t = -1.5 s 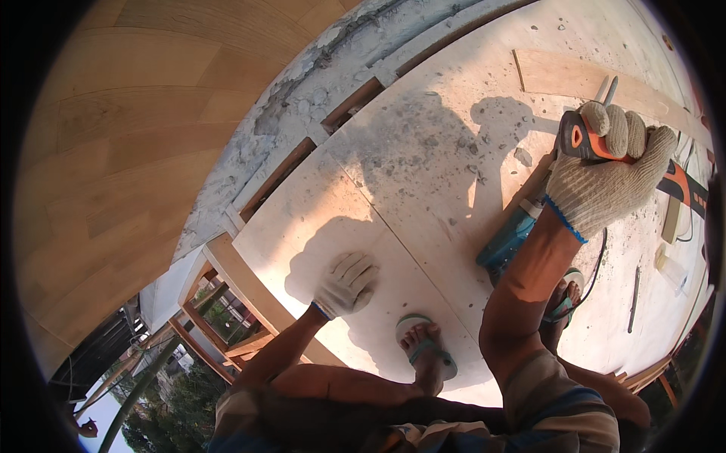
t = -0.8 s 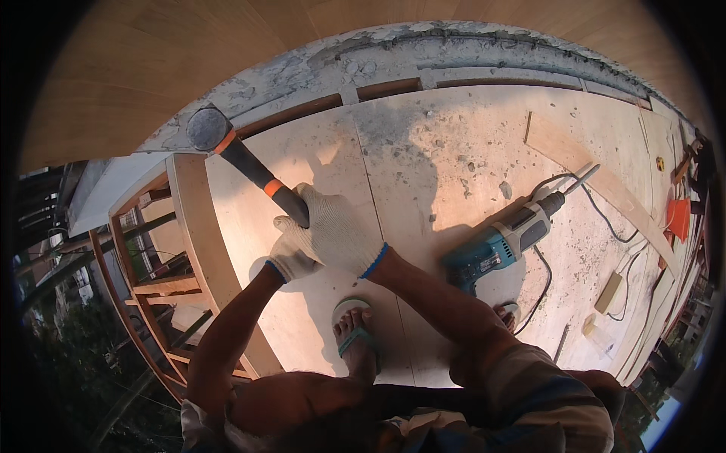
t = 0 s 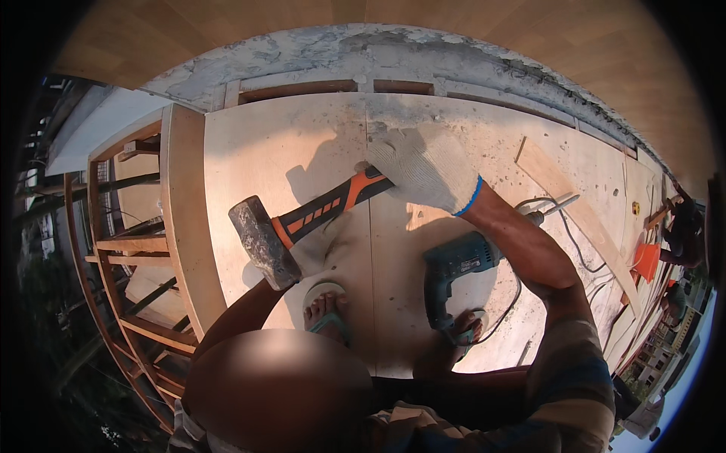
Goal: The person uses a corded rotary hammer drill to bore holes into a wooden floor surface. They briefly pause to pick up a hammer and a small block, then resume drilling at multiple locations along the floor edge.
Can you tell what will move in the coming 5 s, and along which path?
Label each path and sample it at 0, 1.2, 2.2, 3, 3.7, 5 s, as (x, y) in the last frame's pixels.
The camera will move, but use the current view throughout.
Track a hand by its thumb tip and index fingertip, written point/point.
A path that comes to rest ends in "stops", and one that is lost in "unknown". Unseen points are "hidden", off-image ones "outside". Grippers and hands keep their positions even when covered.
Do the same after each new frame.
hammer with orange and black handle: (309, 217) (328, 269) (403, 107) (309, 195) (480, 166) (571, 303)
teal corded rotary hammer drill: (467, 255) (467, 255) (467, 255) (467, 255) (467, 255) (468, 240)
left hand: (342, 244)/(345, 213) (340, 234)/(348, 211) (358, 273)/(370, 248) (350, 265)/(364, 238) (346, 255)/(362, 235) (435, 220)/(421, 196)
right hand: (386, 166)/(390, 147) (394, 199)/(390, 178) (434, 125)/(443, 113) (384, 166)/(392, 139) (509, 202)/(523, 199) (442, 295)/(455, 270)

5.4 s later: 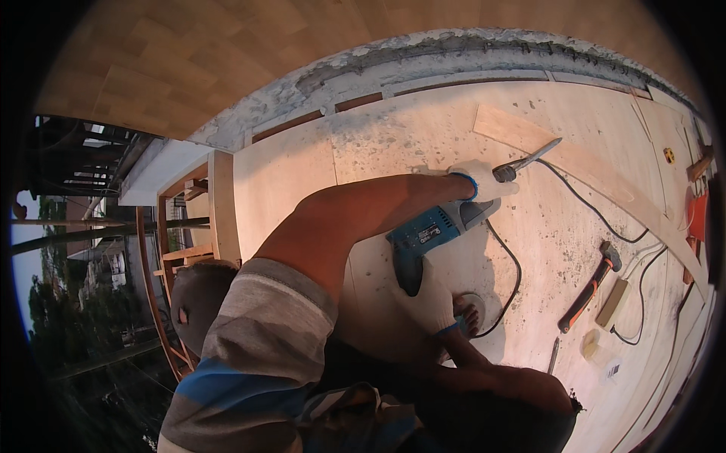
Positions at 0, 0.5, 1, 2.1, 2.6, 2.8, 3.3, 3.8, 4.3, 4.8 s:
teal corded rotary hammer drill: (440, 223) (455, 242) (367, 243) (338, 190) (263, 165) (249, 165) (231, 151) (229, 155) (228, 159) (224, 154)
left hand: (516, 188)/(486, 181) (472, 176)/(481, 209) (334, 172)/(373, 181) (317, 190)/(374, 190) (239, 184)/(272, 157) (249, 232)/(255, 204) (207, 184)/(212, 164) (171, 176)/(193, 174) (169, 164)/(185, 177) (170, 152)/(184, 164)
right hand: (398, 289)/(428, 256) (418, 339)/(443, 292) (406, 320)/(404, 284) (373, 276)/(384, 235) (302, 253)/(325, 216) (288, 251)/(311, 215) (224, 228)/(254, 193) (216, 235)/(235, 216) (210, 227)/(229, 209) (202, 216)/(222, 195)

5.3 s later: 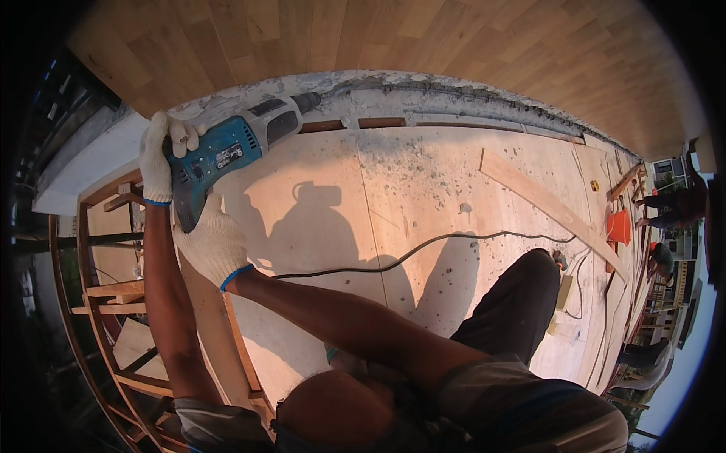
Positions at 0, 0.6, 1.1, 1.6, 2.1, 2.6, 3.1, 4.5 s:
teal corded rotary hammer drill: (230, 145) (233, 138) (228, 136) (236, 130) (238, 124) (485, 163) (392, 206) (396, 212)
left hand: (157, 111)/(174, 140) (163, 104)/(178, 130) (166, 98)/(178, 121) (172, 86)/(190, 111) (180, 123)/(213, 116) (473, 160)/(454, 128) (374, 188)/(404, 184) (372, 192)/(407, 185)
right hand: (181, 225)/(208, 208) (180, 214)/(207, 195) (181, 209)/(207, 194) (186, 205)/(214, 189) (185, 195)/(212, 171) (488, 244)/(492, 237) (426, 293)/(432, 252) (420, 305)/(425, 269)

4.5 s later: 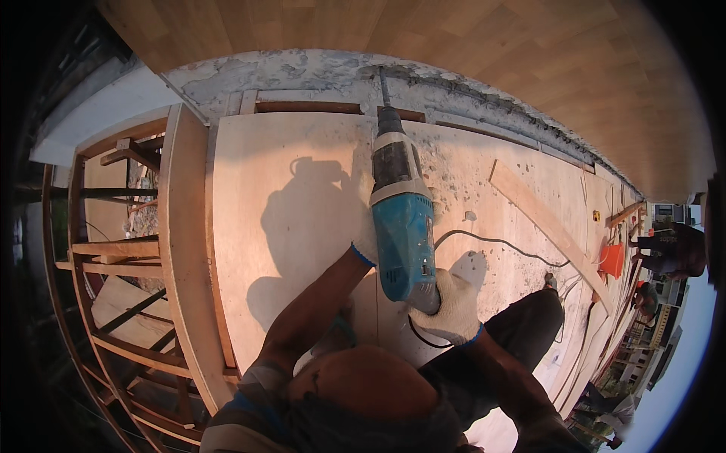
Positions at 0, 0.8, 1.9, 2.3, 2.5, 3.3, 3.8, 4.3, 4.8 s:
teal corded rotary hammer drill: (400, 210) (468, 150) (325, 203) (283, 198) (306, 202) (455, 189) (476, 164) (376, 207) (360, 192)
left hand: (378, 185)/(415, 183) (407, 89)/(452, 106) (299, 158)/(366, 160) (280, 151)/(338, 157) (292, 157)/(354, 164) (405, 148)/(437, 147) (415, 110)/(451, 118) (347, 181)/(389, 188) (331, 176)/(384, 179)
right hand: (410, 308)/(421, 272) (464, 253)/(472, 234) (319, 302)/(335, 273) (266, 289)/(285, 270) (301, 304)/(320, 272) (457, 281)/(461, 261) (479, 250)/(478, 238) (381, 311)/(395, 281) (364, 304)/(384, 267)

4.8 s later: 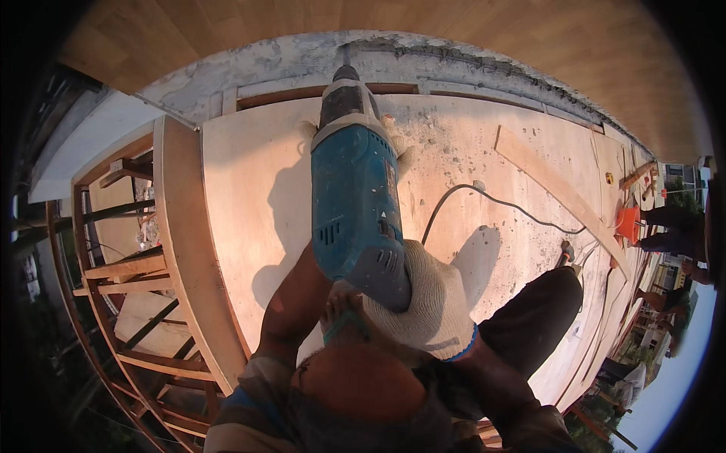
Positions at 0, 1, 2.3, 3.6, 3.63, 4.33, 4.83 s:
teal corded rotary hammer drill: (354, 176) (344, 210) (353, 213) (354, 215) (352, 215) (338, 208) (337, 207)
left hand: (325, 161)/(381, 158) (285, 240)/(345, 221) (326, 216)/(361, 218) (312, 219)/(359, 221) (310, 219)/(359, 221) (295, 204)/(351, 204) (293, 204)/(355, 204)
right hand: (367, 295)/(386, 255) (364, 285)/(370, 259) (371, 280)/(381, 263) (366, 278)/(373, 266) (365, 278)/(372, 266) (351, 274)/(359, 259) (348, 274)/(356, 253)

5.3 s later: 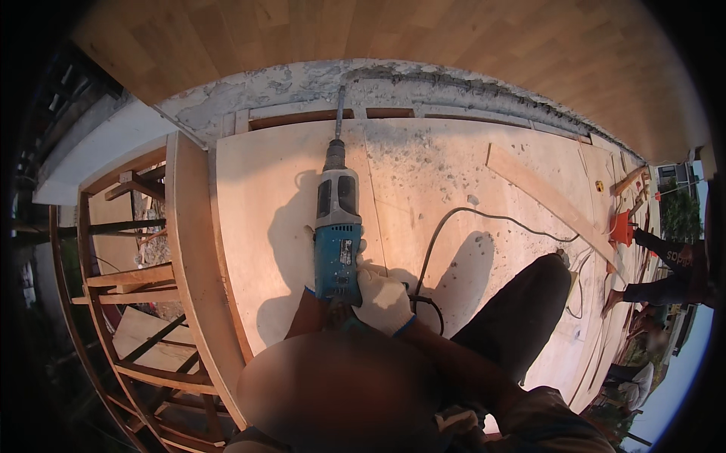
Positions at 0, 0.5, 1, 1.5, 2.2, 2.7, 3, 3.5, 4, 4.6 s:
teal corded rotary hammer drill: (338, 232) (294, 226) (278, 213) (332, 222) (337, 216) (383, 172) (391, 207) (396, 208) (403, 207) (425, 186)
left hand: (301, 227)/(358, 227) (239, 253)/(266, 233) (228, 228)/(248, 219) (289, 260)/(310, 244) (304, 246)/(309, 229) (464, 223)/(441, 216) (435, 252)/(424, 246) (432, 254)/(427, 250) (445, 256)/(436, 250) (506, 235)/(471, 234)
right hand: (352, 294)/(360, 275) (304, 300)/(311, 284) (277, 290)/(288, 270) (353, 294)/(356, 275) (346, 300)/(353, 274) (360, 274)/(355, 255) (416, 259)/(384, 247) (420, 262)/(397, 249) (430, 259)/(404, 248) (424, 260)/(417, 246)

